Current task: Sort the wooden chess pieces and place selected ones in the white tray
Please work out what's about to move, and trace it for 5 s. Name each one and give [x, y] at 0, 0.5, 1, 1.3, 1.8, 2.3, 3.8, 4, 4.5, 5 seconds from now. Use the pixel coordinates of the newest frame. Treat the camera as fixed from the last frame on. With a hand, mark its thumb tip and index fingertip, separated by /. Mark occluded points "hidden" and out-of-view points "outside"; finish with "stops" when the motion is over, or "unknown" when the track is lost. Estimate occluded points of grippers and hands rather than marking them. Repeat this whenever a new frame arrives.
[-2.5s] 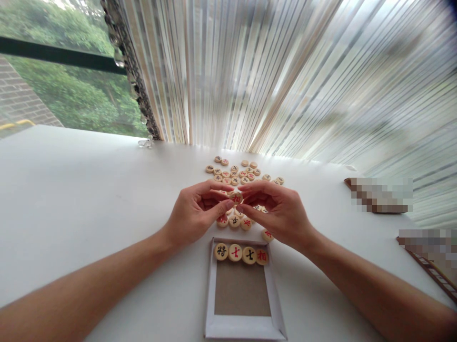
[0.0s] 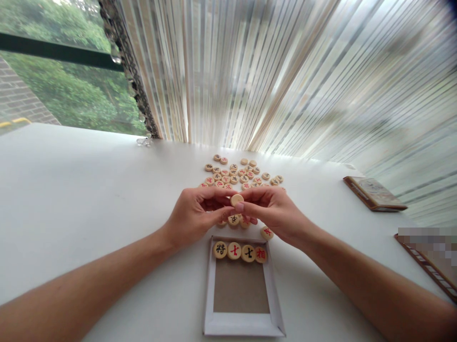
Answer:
round wooden chess piece with red 相 character: [237, 200] [237, 204] [238, 203] [238, 204] [237, 203] [244, 213] [263, 252] stops
left hand: [243, 213]/[242, 196] [241, 218]/[247, 199] [241, 216]/[242, 198] [242, 216]/[242, 198] [237, 209]/[235, 203] [236, 214]/[240, 212] [229, 210]/[241, 206] stops
right hand: [232, 211]/[231, 208] [229, 206]/[236, 215] [232, 210]/[233, 212] [234, 209]/[231, 209] [236, 214]/[227, 199] [242, 222]/[237, 216] [267, 258]/[261, 251] stops

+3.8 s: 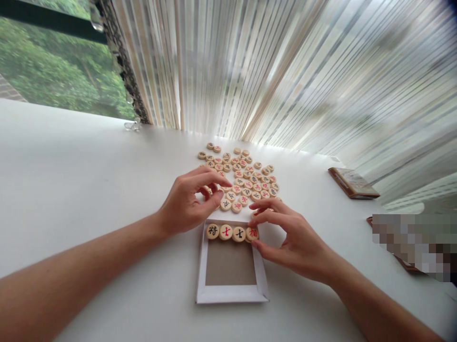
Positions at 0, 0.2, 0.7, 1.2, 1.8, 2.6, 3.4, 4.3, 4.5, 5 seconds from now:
left hand: [221, 194]/[233, 190] [220, 194]/[232, 190] [221, 194]/[233, 190] [221, 193]/[232, 189] [184, 152]/[187, 165] [194, 162]/[174, 174] [187, 154]/[188, 167] [191, 154]/[192, 154] [196, 144]/[197, 145] [210, 148]/[211, 144]
right hand: [255, 238]/[250, 232] [255, 239]/[251, 232] [257, 242]/[252, 234] [257, 240]/[254, 230] [287, 184]/[285, 189] [287, 185]/[283, 192] [286, 185]/[281, 194] [283, 188]/[280, 197] stops

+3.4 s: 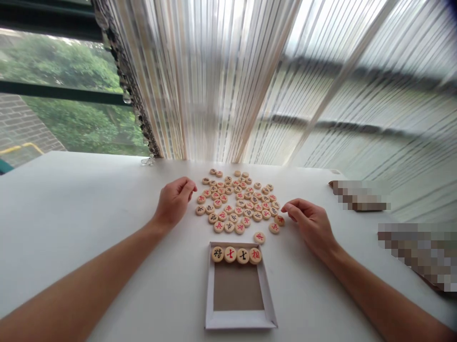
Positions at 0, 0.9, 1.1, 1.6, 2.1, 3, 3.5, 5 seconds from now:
round wooden chess piece with black 象 character: [213, 171] [213, 171] [213, 171] [211, 171] [209, 165] [217, 213] stops
left hand: [193, 183]/[195, 194] [197, 181]/[198, 181] [202, 172]/[202, 172] [214, 173]/[215, 169] [214, 170]/[210, 167] [220, 208]/[220, 207] [223, 213]/[221, 209] [222, 214]/[223, 205]
right hand: [284, 204]/[282, 212] [282, 207]/[281, 216] [281, 208]/[280, 216] [280, 208]/[280, 217] [281, 208]/[281, 218] [217, 210]/[217, 212] [219, 213]/[221, 206] [218, 217]/[216, 207]

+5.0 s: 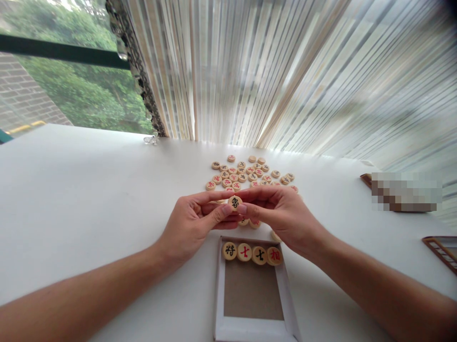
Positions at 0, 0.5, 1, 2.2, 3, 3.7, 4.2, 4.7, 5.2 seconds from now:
round wooden chess piece with black 象 character: [235, 203] [242, 211] [237, 208] [242, 212] [237, 210] stops
left hand: [239, 207]/[238, 195] [248, 222]/[248, 202] [247, 220]/[245, 199] [246, 222]/[250, 205] [243, 219]/[242, 204] [240, 212]/[231, 202] [242, 214]/[234, 204] [240, 214]/[236, 201] [240, 214]/[237, 200]
right hand: [235, 210]/[231, 196] [233, 226]/[243, 208] [236, 208]/[237, 204] [233, 221]/[238, 216] [235, 212]/[229, 210] [232, 226]/[236, 200] [235, 220]/[237, 204] stops

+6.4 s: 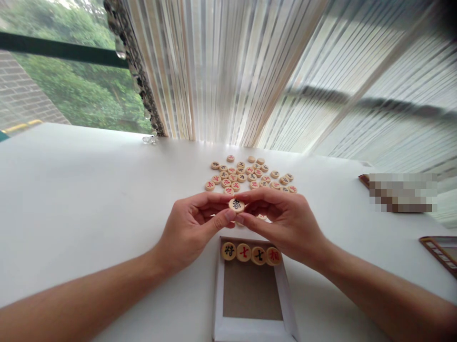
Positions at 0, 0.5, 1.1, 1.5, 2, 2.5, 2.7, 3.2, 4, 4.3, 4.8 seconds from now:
round wooden chess piece with black 象 character: [236, 205] [238, 205] [244, 213] [239, 213] [241, 212] [240, 216] [239, 216] [238, 214] stops
left hand: [241, 215]/[237, 201] [240, 211]/[236, 205] [243, 224]/[246, 210] [244, 224]/[243, 206] [241, 223]/[246, 207] [242, 225]/[245, 210] [242, 224]/[243, 209] [243, 224]/[239, 209] [244, 223]/[236, 208] stops
right hand: [232, 223]/[231, 200] [236, 216]/[231, 201] [234, 229]/[239, 218] [236, 211]/[235, 217] [233, 225]/[236, 217] [232, 227]/[232, 214] [233, 227]/[232, 214] [234, 228]/[231, 209] [235, 231]/[230, 208] stops

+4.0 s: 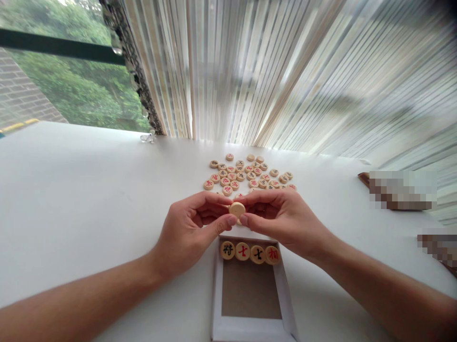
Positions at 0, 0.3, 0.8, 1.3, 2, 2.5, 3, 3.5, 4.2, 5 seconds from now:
round wooden chess piece with black 象 character: [237, 210] [237, 209] [236, 209] [236, 208] [236, 217] [250, 249] [240, 274] [225, 280] [224, 276] [225, 275]
left hand: [243, 221]/[234, 207] [242, 219]/[235, 207] [243, 218]/[236, 207] [244, 218]/[234, 207] [234, 222]/[230, 217] [239, 250]/[243, 253] [220, 222]/[231, 217] [220, 228]/[232, 220] [221, 229]/[234, 221] [220, 222]/[229, 216]
right hand: [233, 230]/[228, 207] [236, 232]/[228, 206] [235, 232]/[229, 206] [235, 229]/[231, 207] [237, 232]/[233, 214] [247, 268]/[239, 247] [241, 283]/[235, 270] [229, 285]/[223, 285] [224, 282]/[220, 278] [249, 265]/[244, 268]

